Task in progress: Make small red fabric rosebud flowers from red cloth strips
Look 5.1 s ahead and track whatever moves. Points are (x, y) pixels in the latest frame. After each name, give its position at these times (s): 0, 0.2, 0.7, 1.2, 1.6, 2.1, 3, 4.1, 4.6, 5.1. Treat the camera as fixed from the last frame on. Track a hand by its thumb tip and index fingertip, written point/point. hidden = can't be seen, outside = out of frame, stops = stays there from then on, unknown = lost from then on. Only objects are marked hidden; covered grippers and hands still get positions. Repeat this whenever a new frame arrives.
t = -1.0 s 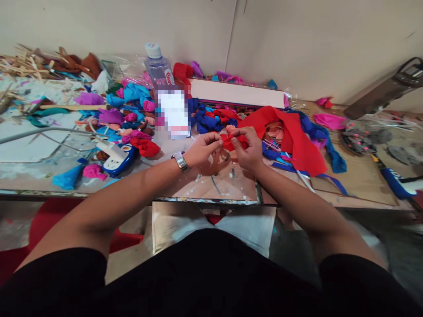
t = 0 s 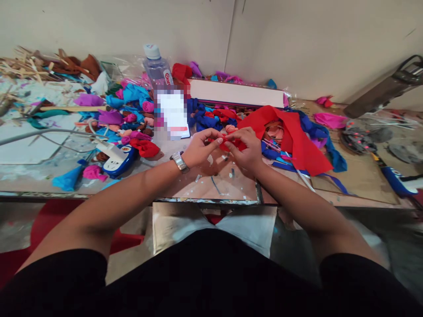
right hand: (224, 143)/(225, 140) (224, 142)/(226, 142) (224, 144)/(225, 141) (226, 143)/(222, 139) (231, 139)/(230, 136) (225, 142)/(225, 140) (223, 149)/(229, 145) (225, 143)/(229, 144) stops

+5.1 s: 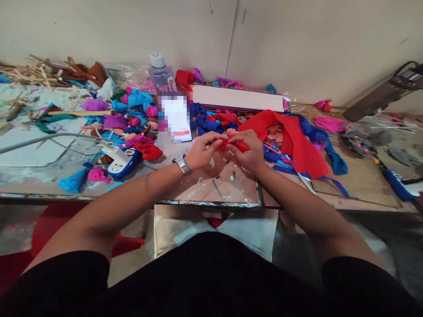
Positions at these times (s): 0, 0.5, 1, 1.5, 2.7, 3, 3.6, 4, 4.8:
left hand: (225, 141)/(228, 140) (227, 144)/(229, 143) (228, 147)/(223, 146) (228, 146)/(222, 149) (226, 140)/(223, 141) (227, 142)/(226, 142) stops
right hand: (226, 146)/(228, 144) (225, 146)/(223, 140) (232, 142)/(233, 139) (234, 140)/(235, 139) (224, 147)/(228, 143) (225, 147)/(228, 146) (226, 147)/(228, 147) (225, 148)/(229, 147) (225, 147)/(225, 139)

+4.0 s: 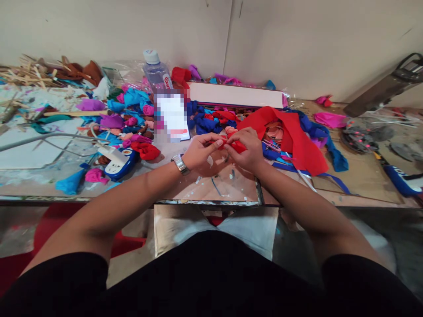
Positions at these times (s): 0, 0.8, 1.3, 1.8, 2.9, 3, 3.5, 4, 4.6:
right hand: (224, 146)/(227, 145) (224, 145)/(223, 137) (224, 145)/(225, 140) (228, 141)/(230, 136) (222, 147)/(225, 143) stops

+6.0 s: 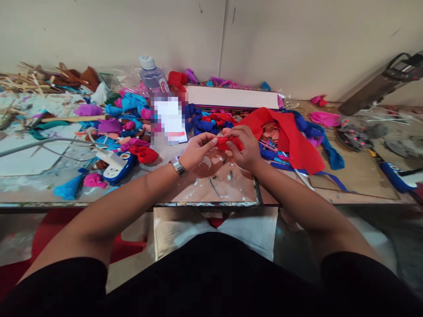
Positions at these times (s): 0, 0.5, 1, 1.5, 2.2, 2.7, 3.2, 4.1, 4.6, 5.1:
left hand: (221, 140)/(220, 141) (219, 138)/(217, 145) (221, 141)/(216, 142) (223, 145)/(222, 143) (221, 141)/(221, 143) (223, 144)/(223, 144) (223, 145)/(224, 147) (224, 148)/(222, 141) (220, 142)/(218, 137) (222, 143)/(220, 141)
right hand: (227, 142)/(224, 138) (229, 140)/(227, 137) (229, 139)/(226, 137) (220, 148)/(218, 140) (221, 146)/(224, 144) (221, 146)/(223, 143) (220, 147)/(223, 145) (224, 144)/(223, 139) (220, 148)/(221, 142) (221, 146)/(224, 145)

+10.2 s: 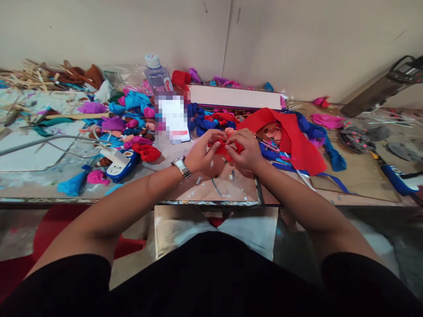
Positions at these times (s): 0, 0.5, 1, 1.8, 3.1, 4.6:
right hand: (225, 146)/(227, 147) (225, 147)/(227, 147) (224, 147)/(219, 143) (228, 145)/(226, 141) (224, 147)/(226, 145) (223, 148)/(222, 140)

